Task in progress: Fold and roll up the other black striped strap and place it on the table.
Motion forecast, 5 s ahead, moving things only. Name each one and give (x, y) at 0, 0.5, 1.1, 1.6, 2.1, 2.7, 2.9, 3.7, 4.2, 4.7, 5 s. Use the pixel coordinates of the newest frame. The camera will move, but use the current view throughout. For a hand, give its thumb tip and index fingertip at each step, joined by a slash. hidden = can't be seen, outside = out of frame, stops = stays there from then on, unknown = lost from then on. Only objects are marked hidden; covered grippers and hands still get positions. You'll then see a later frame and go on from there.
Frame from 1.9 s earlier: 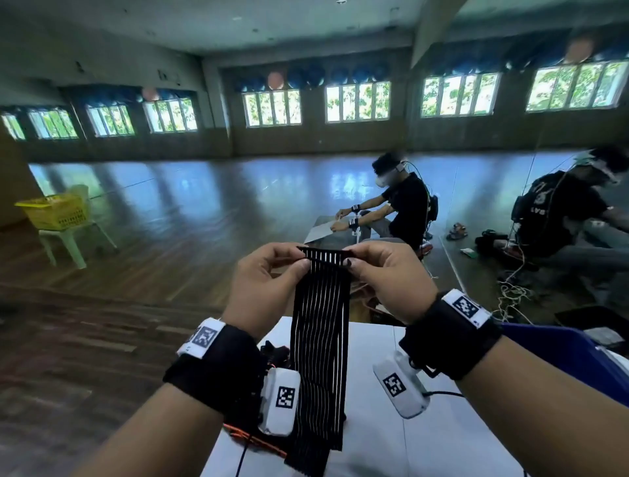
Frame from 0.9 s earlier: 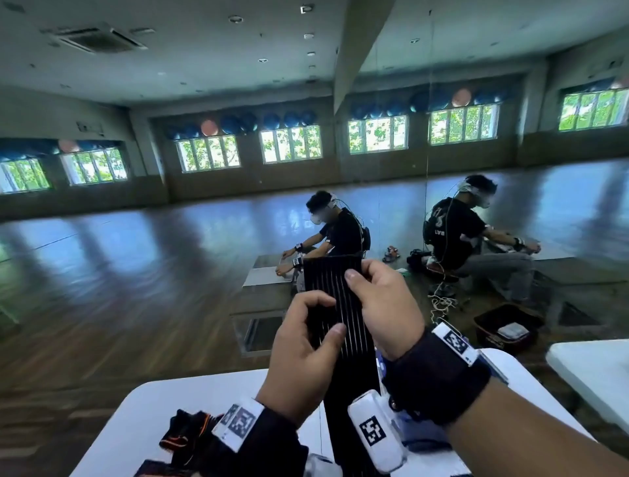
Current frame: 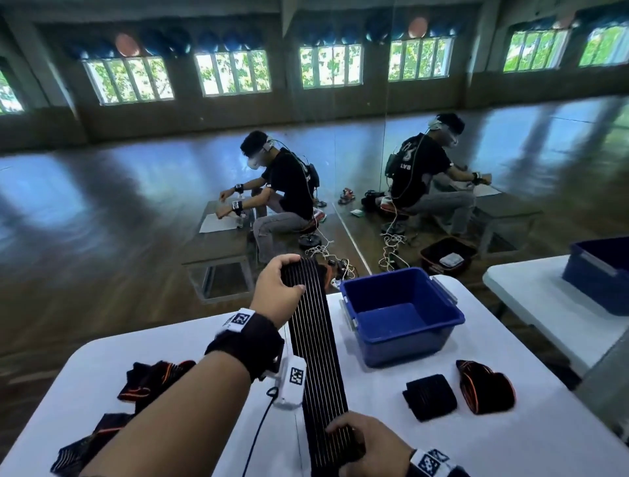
black striped strap: (318, 364) (322, 418) (323, 435) (321, 430) (322, 427) (325, 426) (324, 426) (321, 415) stops
left hand: (302, 287)/(301, 260) (298, 341)/(301, 322) (288, 342)/(292, 330) outside outside outside outside outside outside outside/(315, 449) outside/(319, 441)
right hand: (338, 472)/(326, 435) outside outside outside outside outside outside (352, 461)/outside (344, 467)/(358, 467) (341, 475)/(343, 448) outside/(338, 445)

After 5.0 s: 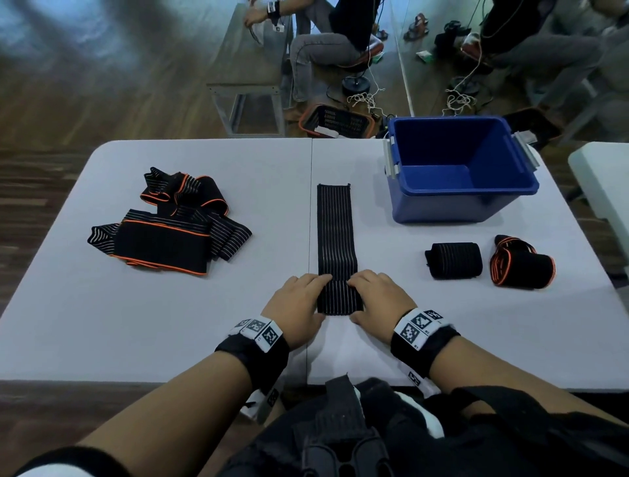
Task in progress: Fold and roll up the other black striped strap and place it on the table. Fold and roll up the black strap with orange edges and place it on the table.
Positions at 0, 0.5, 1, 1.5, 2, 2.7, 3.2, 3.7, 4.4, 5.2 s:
black striped strap: (337, 256) (341, 262) (343, 270) (342, 269) (343, 280) (338, 281) (334, 279) (343, 289) (384, 278) (398, 267)
left hand: (325, 312)/(329, 273) (330, 289)/(321, 278) (324, 289)/(328, 280) (320, 292)/(327, 283) (318, 292)/(318, 284) (321, 293)/(317, 298) (333, 302)/(322, 252) (342, 302)/(335, 277) (370, 273)/(363, 264) (251, 268)/(245, 261)
right hand: (350, 312)/(346, 279) (357, 283)/(365, 286) (345, 308)/(358, 284) (356, 296)/(358, 292) (361, 288)/(373, 290) (340, 285)/(358, 267) (347, 295)/(337, 252) (353, 283)/(359, 264) (411, 278)/(410, 266) (320, 256)/(318, 248)

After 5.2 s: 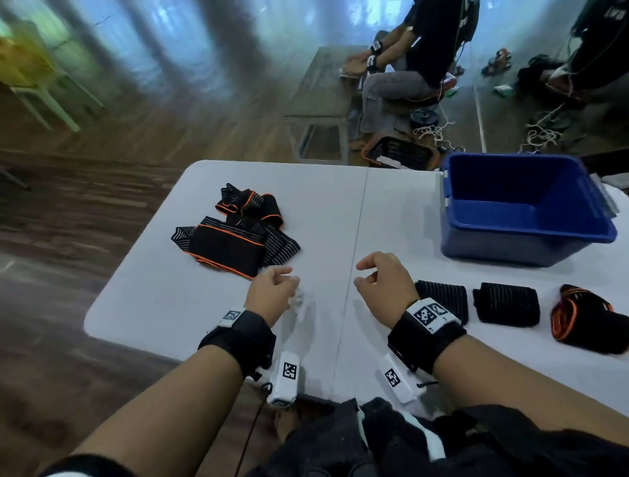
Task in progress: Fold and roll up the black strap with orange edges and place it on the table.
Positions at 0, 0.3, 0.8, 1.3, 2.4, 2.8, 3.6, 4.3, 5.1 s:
black strap with orange edges: (226, 250) (226, 250) (237, 251) (191, 256) (173, 271) (187, 229) (302, 139) (356, 148) (379, 164)
left hand: (295, 278)/(292, 272) (200, 255)/(200, 248) (186, 240)/(174, 229) (134, 255)/(123, 252) (99, 259)/(96, 256) (142, 172)/(132, 166) (249, 35)/(246, 24) (320, 41)/(343, 18) (349, 76)/(340, 63)
right hand: (360, 277)/(359, 269) (299, 269)/(300, 262) (283, 261)/(282, 255) (240, 231)/(238, 227) (210, 205)/(210, 200) (235, 145)/(244, 146) (308, 62)/(307, 26) (362, 67)/(361, 28) (415, 76)/(423, 54)

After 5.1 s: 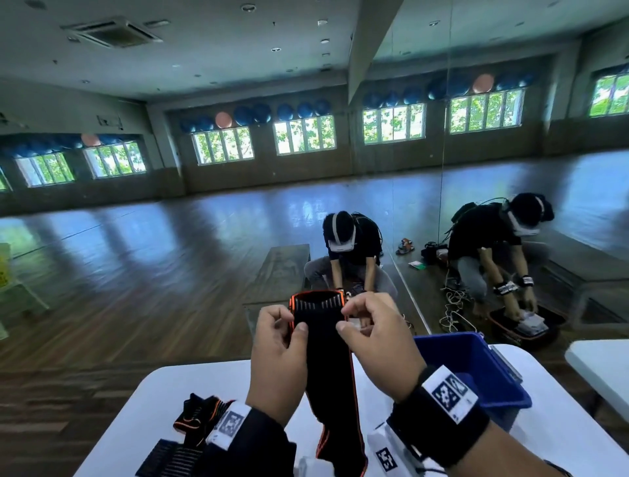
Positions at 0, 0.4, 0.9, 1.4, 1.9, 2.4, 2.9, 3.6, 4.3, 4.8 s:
black strap with orange edges: (332, 384) (344, 402) (326, 428) (321, 472) (315, 468) (315, 468) (316, 464) outside (318, 476) outside
left hand: (302, 324)/(295, 322) (328, 361)/(326, 332) (314, 385)/(317, 349) (313, 432)/(321, 403) (298, 458)/(296, 444) outside outside outside outside outside
right hand: (343, 324)/(343, 315) (344, 345)/(349, 334) outside/(328, 450) outside outside outside outside outside outside outside

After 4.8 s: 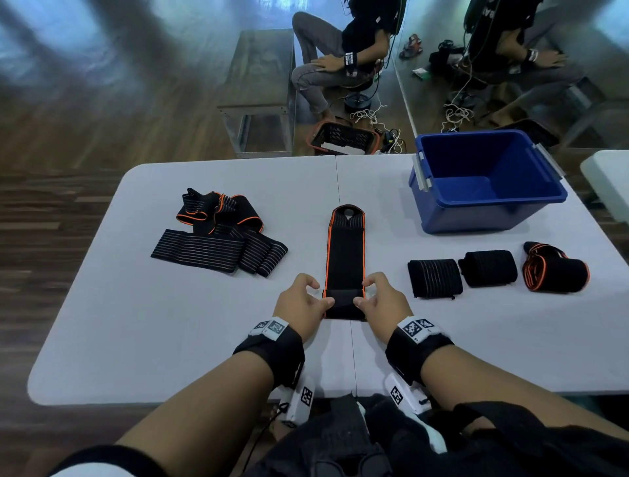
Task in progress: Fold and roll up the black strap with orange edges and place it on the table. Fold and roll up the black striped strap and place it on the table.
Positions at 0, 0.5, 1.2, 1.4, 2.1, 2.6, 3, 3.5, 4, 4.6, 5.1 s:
black strap with orange edges: (345, 266) (345, 267) (344, 274) (345, 274) (346, 271) (346, 279) (350, 283) (422, 334) (570, 332) (570, 323) (570, 323)
left hand: (330, 297)/(318, 290) (336, 303)/(330, 288) (335, 293)/(321, 312) (336, 294)/(319, 307) (324, 303)/(331, 278) (329, 277)/(320, 302) (334, 285)/(332, 279) (399, 303)/(383, 309) (436, 280)/(439, 260) (402, 266)/(392, 248) (229, 276)/(220, 267)
right hand: (358, 297)/(364, 287) (351, 309)/(357, 291) (364, 295)/(376, 314) (363, 296)/(378, 312) (358, 310)/(360, 281) (359, 277)/(374, 297) (359, 284)/(372, 283) (420, 351)/(440, 324) (558, 341)/(591, 338) (557, 283)/(568, 280) (331, 270)/(337, 264)

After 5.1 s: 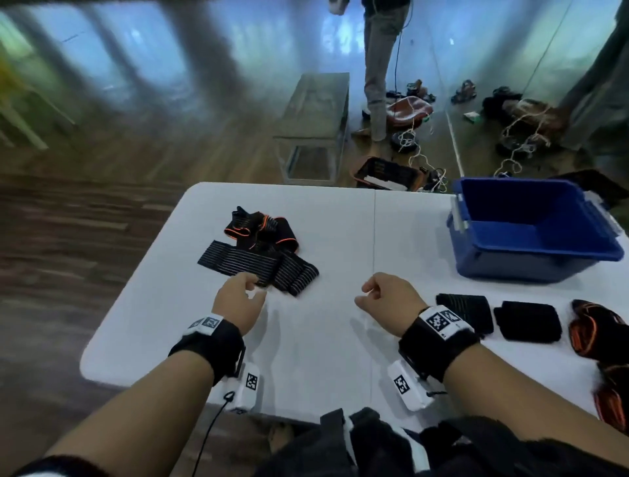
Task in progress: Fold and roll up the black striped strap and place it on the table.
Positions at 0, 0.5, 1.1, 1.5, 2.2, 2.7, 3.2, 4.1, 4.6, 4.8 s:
black striped strap: (260, 266) (263, 267) (260, 270) (246, 278) (259, 306) (279, 281) (325, 271) (327, 221) (361, 165) (371, 169)
left hand: (263, 289)/(257, 280) (211, 262)/(206, 254) (196, 270)/(203, 261) (155, 271)/(161, 260) (178, 285)/(187, 271) (259, 243)/(262, 236) (317, 270)/(318, 239) (319, 177)/(319, 185) (314, 115)/(329, 75) (319, 110)/(327, 72)
right hand: (359, 297)/(365, 293) (304, 279)/(307, 276) (288, 276)/(293, 265) (300, 275)/(292, 267) (303, 271)/(301, 266) (327, 237)/(328, 224) (345, 249)/(354, 234) (364, 191)/(360, 179) (397, 82)/(395, 85) (421, 81)/(425, 70)

